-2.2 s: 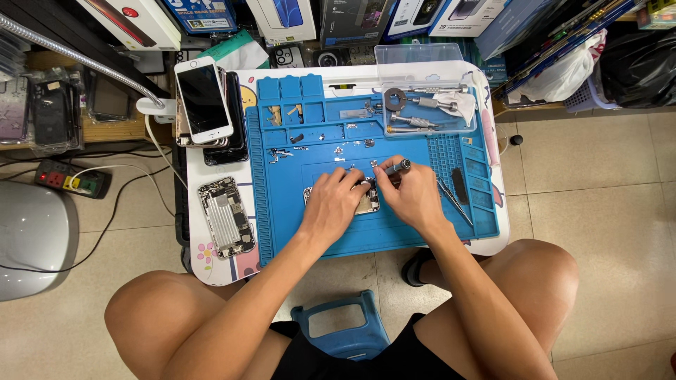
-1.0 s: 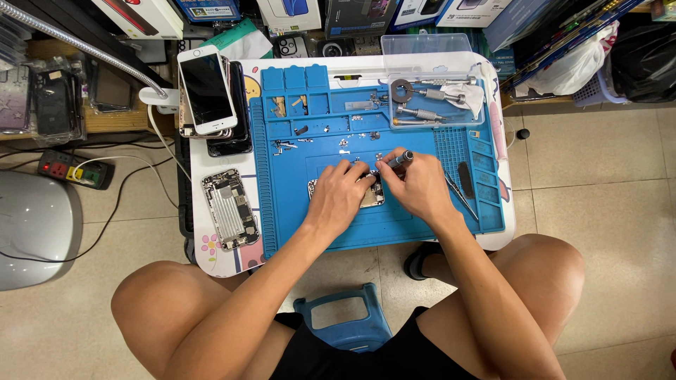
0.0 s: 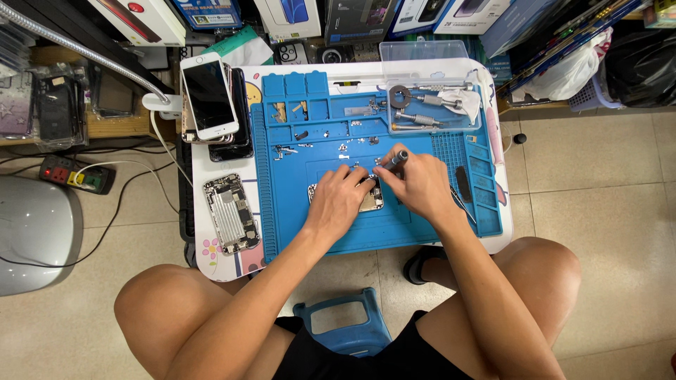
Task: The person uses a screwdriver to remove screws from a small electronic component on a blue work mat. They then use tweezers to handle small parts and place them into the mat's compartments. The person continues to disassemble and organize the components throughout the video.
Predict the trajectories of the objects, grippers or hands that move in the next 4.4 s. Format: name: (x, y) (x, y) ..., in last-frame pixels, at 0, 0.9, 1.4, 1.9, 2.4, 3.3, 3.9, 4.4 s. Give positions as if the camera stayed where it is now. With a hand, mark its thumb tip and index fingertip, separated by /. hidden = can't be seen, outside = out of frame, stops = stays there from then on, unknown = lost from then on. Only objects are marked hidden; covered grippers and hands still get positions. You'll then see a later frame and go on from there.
left hand: (365, 184)/(370, 187) (361, 191)/(371, 185) (361, 193)/(372, 185) stops

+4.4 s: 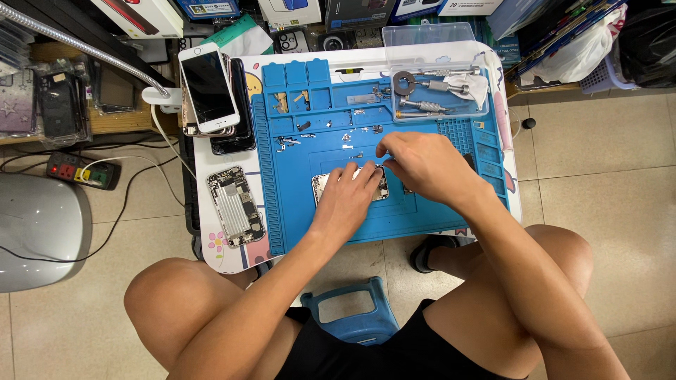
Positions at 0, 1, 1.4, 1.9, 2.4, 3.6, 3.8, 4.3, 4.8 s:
blue and silver precision screwdriver: (388, 159) (401, 153) (415, 158) (414, 151) (409, 154) (399, 155) stops
left hand: (365, 188)/(377, 176) (363, 188)/(376, 175) (384, 200)/(378, 174) (380, 201)/(379, 173) stops
right hand: (391, 161)/(386, 155) (401, 159)/(401, 151) (403, 159)/(408, 153) (399, 149)/(401, 155) (392, 153)/(397, 158) (387, 155)/(391, 160) (389, 152)/(391, 158) (394, 155)/(402, 132) (396, 156)/(390, 141)

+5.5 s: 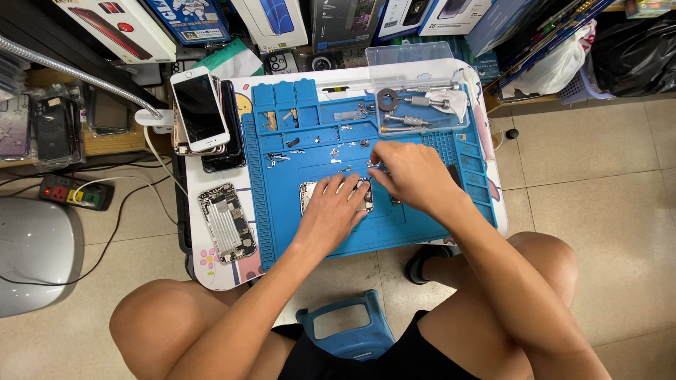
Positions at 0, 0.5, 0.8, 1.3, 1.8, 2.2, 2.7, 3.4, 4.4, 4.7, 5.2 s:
blue and silver precision screwdriver: (380, 166) (386, 169) (424, 159) (405, 172) (396, 170) (396, 170) (396, 169) (372, 169) stops
right hand: (379, 169)/(377, 162) (385, 172)/(381, 165) (409, 157)/(414, 152) (392, 170)/(398, 159) (385, 169)/(391, 162) (385, 168)/(391, 161) (384, 167)/(390, 162) (373, 171)/(370, 168) (370, 166)/(377, 172) (376, 165)/(376, 168) (373, 170)/(374, 170)

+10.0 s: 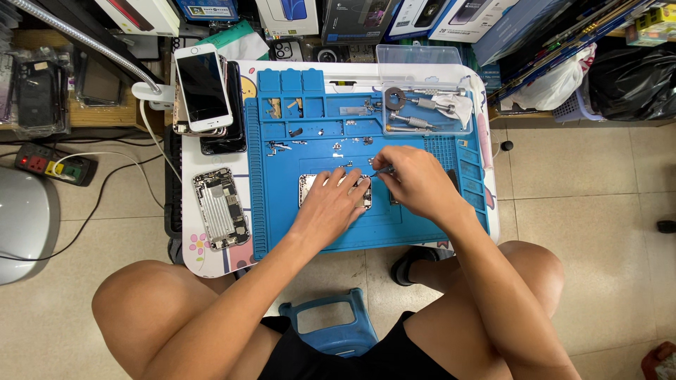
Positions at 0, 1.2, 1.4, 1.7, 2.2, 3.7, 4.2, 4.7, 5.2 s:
left hand: (363, 209)/(366, 184) (357, 186)/(359, 189) (356, 185)/(359, 188) (355, 183)/(359, 189) (355, 185)/(358, 188) stops
right hand: (384, 174)/(380, 168) (381, 170)/(379, 158) (381, 169)/(378, 159) (383, 176)/(378, 165) (380, 167)/(380, 165) stops

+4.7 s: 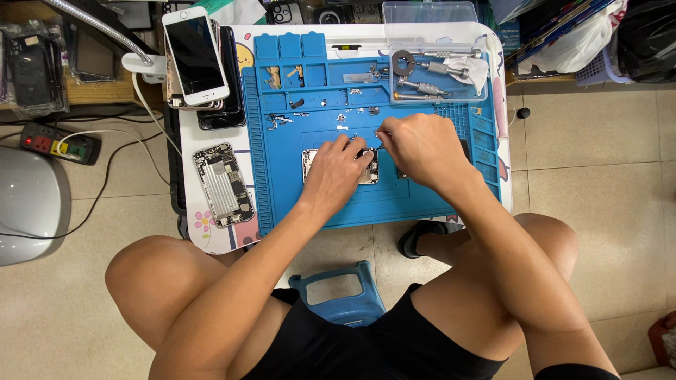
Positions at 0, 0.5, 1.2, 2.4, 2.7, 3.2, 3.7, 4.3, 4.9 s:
blue and silver precision screwdriver: (382, 139) (387, 137) (450, 142) (443, 190) (447, 187) (464, 179) (437, 176) (429, 176) (438, 168)
left hand: (361, 162)/(367, 159) (360, 163)/(369, 159) (361, 159)/(367, 160) (385, 181)/(382, 184) (398, 185)/(393, 187) (404, 179)/(400, 181) (374, 164)/(383, 165) (374, 165)/(385, 164) (371, 158)/(374, 156)
right hand: (391, 134)/(392, 136) (389, 133)/(390, 133) (443, 137)/(447, 136) (428, 182)/(425, 185) (431, 179)/(428, 184) (455, 166)/(441, 170) (413, 169)/(413, 167) (402, 171)/(405, 166) (413, 161)/(411, 159)

